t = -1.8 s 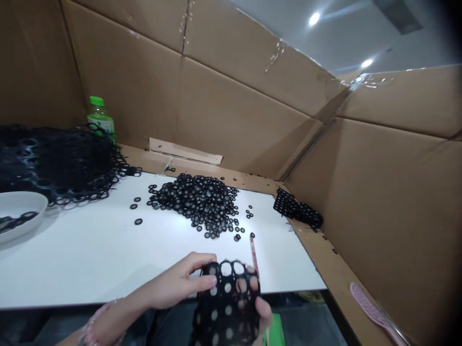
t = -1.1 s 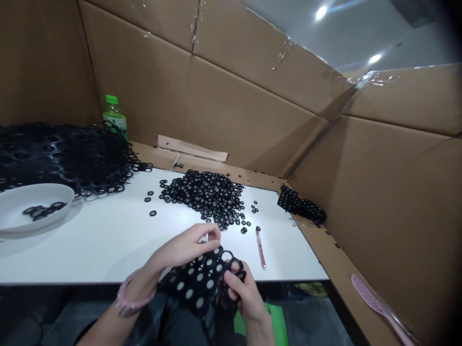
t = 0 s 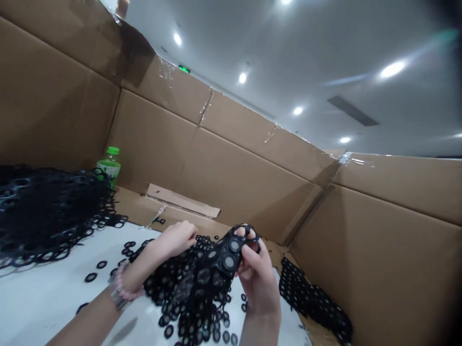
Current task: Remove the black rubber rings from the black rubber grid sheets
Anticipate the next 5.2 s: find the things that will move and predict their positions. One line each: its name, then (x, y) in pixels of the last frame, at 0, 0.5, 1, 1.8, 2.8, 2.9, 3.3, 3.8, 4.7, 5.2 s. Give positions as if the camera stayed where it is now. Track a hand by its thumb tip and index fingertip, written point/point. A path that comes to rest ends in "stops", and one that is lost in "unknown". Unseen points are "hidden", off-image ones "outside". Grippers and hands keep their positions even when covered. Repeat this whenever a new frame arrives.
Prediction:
black rubber grid sheet: (220, 264) (203, 277) (211, 264) (220, 269) (215, 260) (213, 260) (220, 267) (237, 265) (230, 255) (243, 268)
left hand: (195, 240)/(191, 246) (202, 219)/(193, 230) (205, 226)/(192, 241) (225, 260)/(208, 266) unknown
right hand: (241, 246)/(239, 234) (227, 257)/(230, 238) (237, 251)/(243, 239) (228, 253)/(233, 235) (240, 247)/(242, 230) (234, 249)/(238, 231) (221, 254)/(229, 234) (263, 250)/(262, 232) (222, 247)/(234, 229) (262, 250)/(254, 233)

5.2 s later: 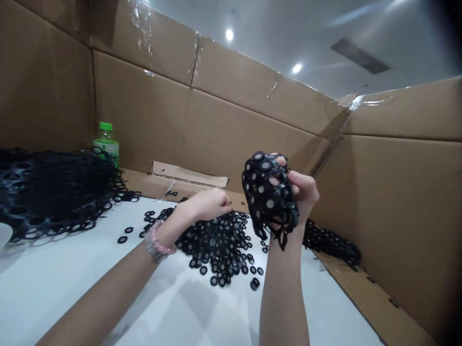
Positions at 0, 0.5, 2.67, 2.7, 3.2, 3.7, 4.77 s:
black rubber grid sheet: (269, 195) (260, 201) (235, 213) (234, 213) (246, 200) (283, 204) (232, 199)
left hand: (228, 208)/(220, 213) (230, 174)/(226, 184) (245, 176)/(240, 189) (244, 176)/(241, 188) (245, 172)/(225, 189) (204, 200)/(199, 205) (234, 163)/(219, 174)
right hand: (289, 171)/(277, 162) (267, 180)/(266, 172) (253, 175)/(244, 179) (253, 175)/(244, 179) (240, 174)/(239, 174) (293, 159)/(287, 170) (237, 172)/(240, 170)

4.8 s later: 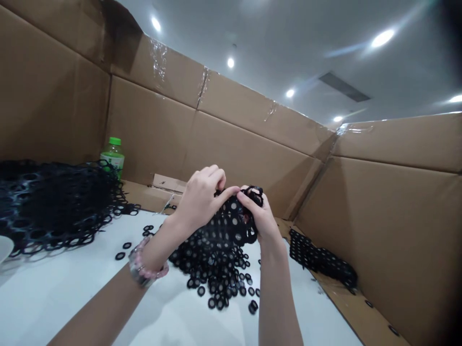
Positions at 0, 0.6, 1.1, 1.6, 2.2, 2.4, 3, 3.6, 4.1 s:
black rubber grid sheet: (235, 219) (269, 212) (249, 210) (240, 217) (251, 216) (258, 213) (255, 208) (252, 205) (271, 208)
left hand: (237, 186)/(223, 195) (215, 186)/(210, 200) (215, 209)/(208, 214) (238, 192)/(232, 210) (250, 202)/(239, 215) (247, 200)/(237, 212) (216, 225)/(205, 229) (239, 202)/(229, 213) (211, 221)/(205, 224)
right hand: (239, 194)/(241, 191) (287, 184)/(280, 184) (248, 196)/(250, 192) (243, 203)/(246, 191) (249, 206)/(252, 192) (256, 199)/(255, 188) (257, 202)/(256, 185) (247, 202)/(253, 187) (286, 196)/(289, 192)

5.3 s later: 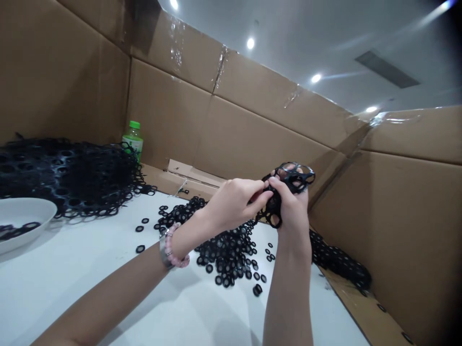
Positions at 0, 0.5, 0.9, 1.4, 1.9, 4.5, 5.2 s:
black rubber grid sheet: (283, 190) (279, 194) (277, 195) (255, 202) (249, 205) (266, 197) (266, 193)
left hand: (271, 193)/(255, 204) (259, 194)/(247, 201) (225, 205)/(219, 207) (254, 176)/(252, 186) (256, 181)/(241, 188) (225, 218)/(215, 221) (257, 182)/(242, 195)
right hand: (272, 178)/(287, 172) (284, 181)/(290, 180) (295, 177)/(288, 183) (265, 183)/(265, 175) (253, 182)/(256, 181) (284, 178)/(278, 177) (262, 185)/(263, 178)

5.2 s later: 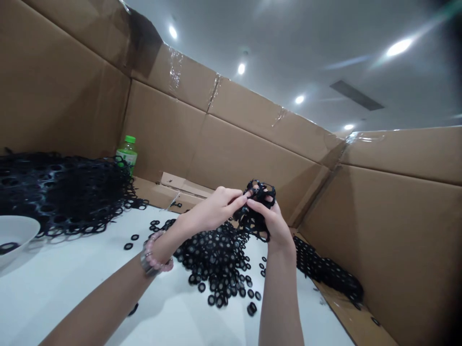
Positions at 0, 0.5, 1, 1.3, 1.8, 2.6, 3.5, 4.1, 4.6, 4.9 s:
black rubber grid sheet: (256, 207) (279, 208) (267, 206) (263, 203) (269, 206) (261, 215) (252, 213) (315, 275) hidden hidden
left hand: (248, 196)/(234, 208) (228, 201)/(219, 210) (225, 213)/(218, 218) (252, 201)/(232, 208) (250, 201)/(236, 214) (212, 233)/(207, 233) (252, 198)/(236, 207) (221, 183)/(214, 194) (214, 246)/(200, 247) unknown
right hand: (252, 199)/(253, 192) (296, 194)/(292, 196) (264, 201)/(269, 192) (251, 198)/(260, 192) (269, 200)/(272, 194) (273, 201)/(270, 190) (255, 196)/(253, 184) (352, 236)/(346, 229) outside outside

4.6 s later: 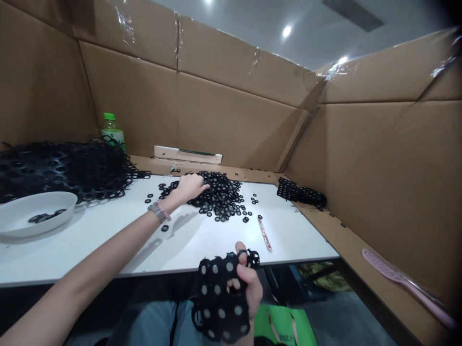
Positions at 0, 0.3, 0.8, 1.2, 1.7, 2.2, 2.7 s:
black rubber grid sheet: (224, 293) (225, 310) (218, 309) (264, 303) (231, 290) (227, 307) (224, 301)
left hand: (210, 186)/(200, 190) (244, 284)/(210, 280) (224, 272)/(212, 281) (198, 204)/(191, 215) (222, 208)/(219, 216) (217, 268)/(211, 275) (218, 296)/(204, 309)
right hand: (238, 266)/(241, 260) (234, 272)/(235, 265) (228, 271)/(232, 266) (271, 284)/(277, 276) (240, 260)/(242, 255) (219, 301)/(226, 280) (220, 286)/(220, 276)

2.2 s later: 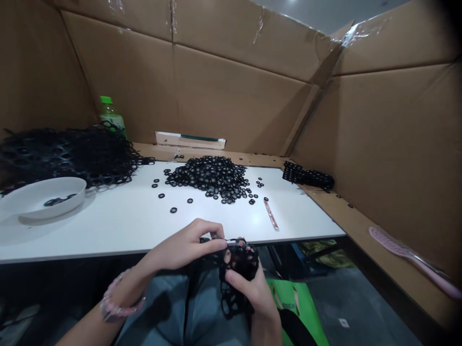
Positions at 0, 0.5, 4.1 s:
black rubber grid sheet: (238, 274) (235, 269) (254, 289)
left hand: (228, 240)/(222, 247) (229, 265)/(217, 276) (222, 184)/(213, 191)
right hand: (230, 269)/(236, 252) (231, 257)/(230, 248) (270, 275)/(266, 275)

